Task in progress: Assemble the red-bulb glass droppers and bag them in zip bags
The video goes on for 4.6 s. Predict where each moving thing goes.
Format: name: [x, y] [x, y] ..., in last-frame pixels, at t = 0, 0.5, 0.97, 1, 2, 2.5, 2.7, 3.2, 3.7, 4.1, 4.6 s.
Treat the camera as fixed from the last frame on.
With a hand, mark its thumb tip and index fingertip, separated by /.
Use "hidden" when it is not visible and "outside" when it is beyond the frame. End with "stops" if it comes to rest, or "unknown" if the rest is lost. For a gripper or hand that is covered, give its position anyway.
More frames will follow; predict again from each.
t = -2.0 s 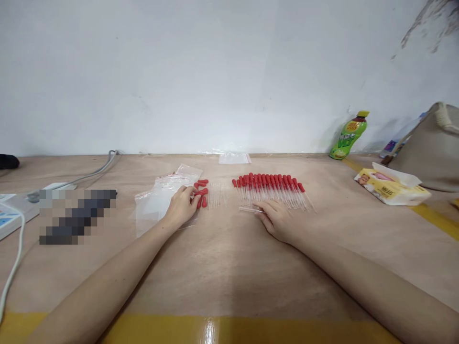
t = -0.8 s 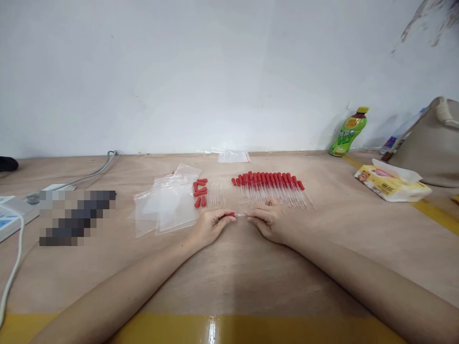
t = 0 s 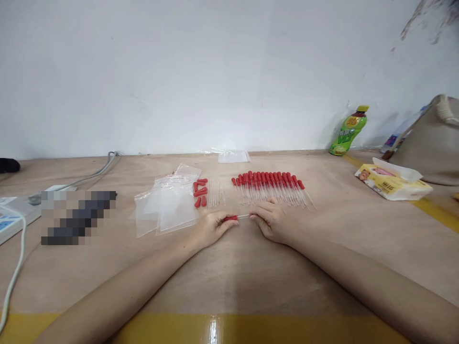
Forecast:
red rubber bulb: [232, 218] [231, 219] [241, 179] [240, 180] hidden hidden hidden hidden hidden hidden hidden
glass dropper tube: [246, 216] [245, 219] [248, 192] [246, 193] hidden hidden hidden hidden hidden hidden hidden
red rubber bulb: hidden hidden hidden hidden hidden [204, 194] [225, 206] [231, 213] [231, 213] [231, 214] [232, 219]
glass dropper tube: hidden hidden hidden hidden hidden [250, 204] [248, 209] [245, 213] [244, 213] [244, 215] [244, 219]
left hand: [237, 221]/[238, 218] [236, 221]/[239, 217] [226, 216]/[230, 212] [226, 217]/[231, 212] [203, 200]/[203, 198] [207, 198]/[209, 192] [226, 208]/[230, 206] [233, 216]/[237, 213] [234, 217]/[237, 212] [234, 217]/[237, 214] [235, 222]/[240, 219]
right hand: [253, 215]/[250, 217] [250, 220]/[253, 224] [248, 184]/[251, 192] [247, 184]/[249, 192] [231, 195]/[235, 194] [257, 210]/[251, 206] [255, 211]/[249, 210] [254, 215]/[247, 215] [256, 214]/[247, 215] [253, 215]/[247, 216] [249, 219]/[245, 222]

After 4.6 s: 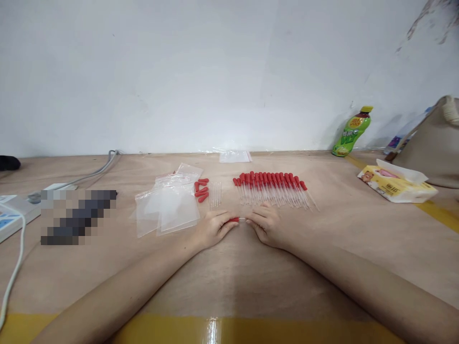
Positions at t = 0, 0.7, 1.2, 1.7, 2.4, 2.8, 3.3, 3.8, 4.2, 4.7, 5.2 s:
red rubber bulb: [233, 220] [249, 178] [243, 179] hidden hidden hidden hidden hidden hidden hidden hidden
glass dropper tube: [245, 220] [259, 195] [249, 194] hidden hidden hidden hidden hidden hidden hidden hidden
red rubber bulb: hidden hidden hidden hidden hidden [212, 183] [219, 193] [228, 208] [226, 208] [224, 211] [226, 215]
glass dropper tube: hidden hidden hidden hidden [255, 198] [256, 200] [249, 205] [245, 211] [243, 211] [241, 216] [242, 215]
clear zip bag: [178, 206] [178, 206] [178, 206] [178, 206] [192, 209] [198, 213] [190, 208] stops
left hand: [237, 223]/[241, 220] [231, 218]/[232, 216] [231, 219]/[232, 219] [204, 191]/[207, 188] [222, 183]/[223, 186] [216, 185]/[218, 184] [221, 192]/[219, 187] [232, 213]/[227, 211] [230, 210]/[227, 205] [232, 215]/[231, 213] [234, 218]/[232, 217]
right hand: [251, 220]/[246, 223] [255, 186]/[257, 193] [243, 185]/[250, 191] [222, 191]/[227, 191] [263, 204]/[265, 206] [265, 204]/[267, 206] [256, 211]/[250, 206] [254, 215]/[247, 212] [252, 216]/[245, 213] [249, 220]/[242, 219] [254, 213]/[244, 215]

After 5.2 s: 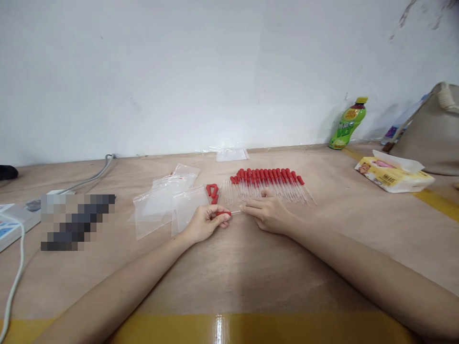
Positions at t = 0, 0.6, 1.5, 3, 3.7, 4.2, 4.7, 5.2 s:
red rubber bulb: [224, 213] [226, 217] [250, 180] hidden hidden hidden hidden hidden
glass dropper tube: [240, 212] [243, 215] [264, 190] hidden hidden hidden hidden hidden
red rubber bulb: hidden hidden hidden [215, 190] [219, 188] [229, 211] [230, 212] [231, 217]
glass dropper tube: hidden hidden hidden hidden [235, 189] [246, 212] [246, 214] [244, 217]
clear zip bag: [189, 208] [189, 208] [182, 202] [177, 208] stops
left hand: [232, 216]/[230, 215] [233, 219]/[234, 217] [215, 213]/[207, 210] [222, 191]/[213, 194] [225, 191]/[220, 192] [234, 214]/[234, 213] [234, 214]/[234, 215] [235, 219]/[236, 220]
right hand: [252, 210]/[242, 212] [249, 213]/[248, 217] [264, 189]/[266, 197] [233, 186]/[237, 187] [238, 185]/[240, 187] [255, 215]/[251, 213] [251, 218]/[253, 220] [252, 216]/[251, 220]

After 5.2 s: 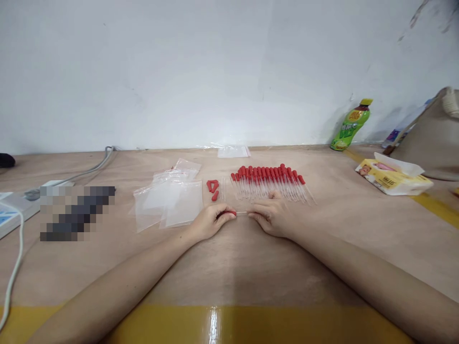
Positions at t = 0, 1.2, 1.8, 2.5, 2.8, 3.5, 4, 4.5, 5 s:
red rubber bulb: [231, 213] [229, 216] [283, 168] hidden hidden hidden hidden hidden hidden
red rubber bulb: [215, 196] [215, 196] [214, 198] [210, 196] [209, 191] [226, 205] [230, 211] stops
left hand: [235, 215]/[236, 216] [236, 219]/[238, 217] [221, 202]/[221, 196] [216, 198]/[216, 196] [210, 195]/[213, 187] [231, 208]/[233, 206] [234, 214]/[236, 212] stops
right hand: [252, 213]/[251, 216] [242, 213]/[249, 223] [281, 173]/[284, 181] [236, 185]/[238, 186] [233, 185]/[232, 186] [254, 209]/[248, 207] [250, 213]/[244, 214] [251, 211]/[246, 212] [251, 211]/[249, 214]

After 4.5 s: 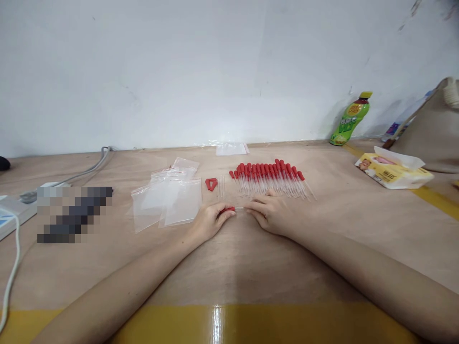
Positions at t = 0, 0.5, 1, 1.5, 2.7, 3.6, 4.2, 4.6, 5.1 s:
red rubber bulb: [229, 208] [229, 210] [230, 212] [267, 161] hidden hidden hidden hidden hidden
glass dropper tube: [243, 208] [244, 209] [243, 211] [275, 176] hidden hidden hidden hidden hidden
red rubber bulb: hidden hidden hidden hidden [211, 188] [235, 219] [232, 202] [232, 204] [232, 209]
glass dropper tube: hidden hidden hidden hidden hidden [252, 200] [251, 203] [248, 203] [247, 211]
left hand: [235, 212]/[236, 210] [236, 213]/[237, 211] [237, 215]/[238, 212] [220, 200]/[212, 185] [215, 191]/[213, 186] [238, 223]/[245, 211] [236, 209]/[229, 208] [236, 210]/[232, 204] [236, 211]/[239, 211]
right hand: [251, 209]/[246, 210] [251, 209]/[249, 212] [245, 211]/[246, 215] [273, 174]/[274, 181] [228, 188]/[233, 187] [264, 204]/[258, 204] [262, 207]/[255, 205] [258, 208]/[252, 207] [255, 212]/[250, 215]

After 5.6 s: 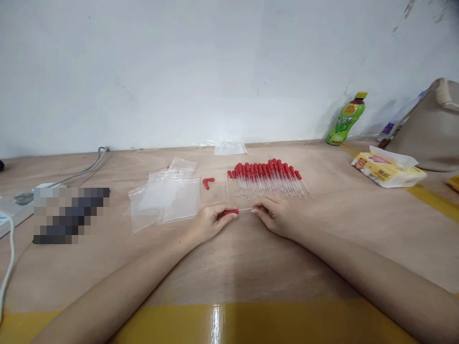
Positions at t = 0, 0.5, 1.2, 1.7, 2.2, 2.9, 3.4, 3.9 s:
red rubber bulb: [232, 211] [231, 220] [249, 179] [268, 169] hidden hidden hidden hidden
glass dropper tube: [247, 210] [246, 219] [262, 191] hidden hidden hidden hidden hidden
red rubber bulb: [206, 184] [206, 184] [206, 184] [206, 184] [207, 185] [210, 186] [228, 204] [231, 211]
glass dropper tube: hidden hidden hidden hidden hidden [247, 188] [245, 204] [245, 211]
left hand: [236, 215]/[238, 212] [239, 223]/[239, 222] [229, 210]/[230, 197] [227, 209]/[230, 202] [209, 193]/[212, 188] [212, 188]/[215, 185] [230, 207]/[234, 204] [234, 212]/[237, 212]
right hand: [255, 211]/[253, 212] [252, 218]/[252, 221] [264, 190]/[262, 196] [269, 174]/[273, 179] [231, 181]/[235, 185] [253, 193]/[249, 190] [255, 210]/[246, 205] [254, 214]/[246, 212]

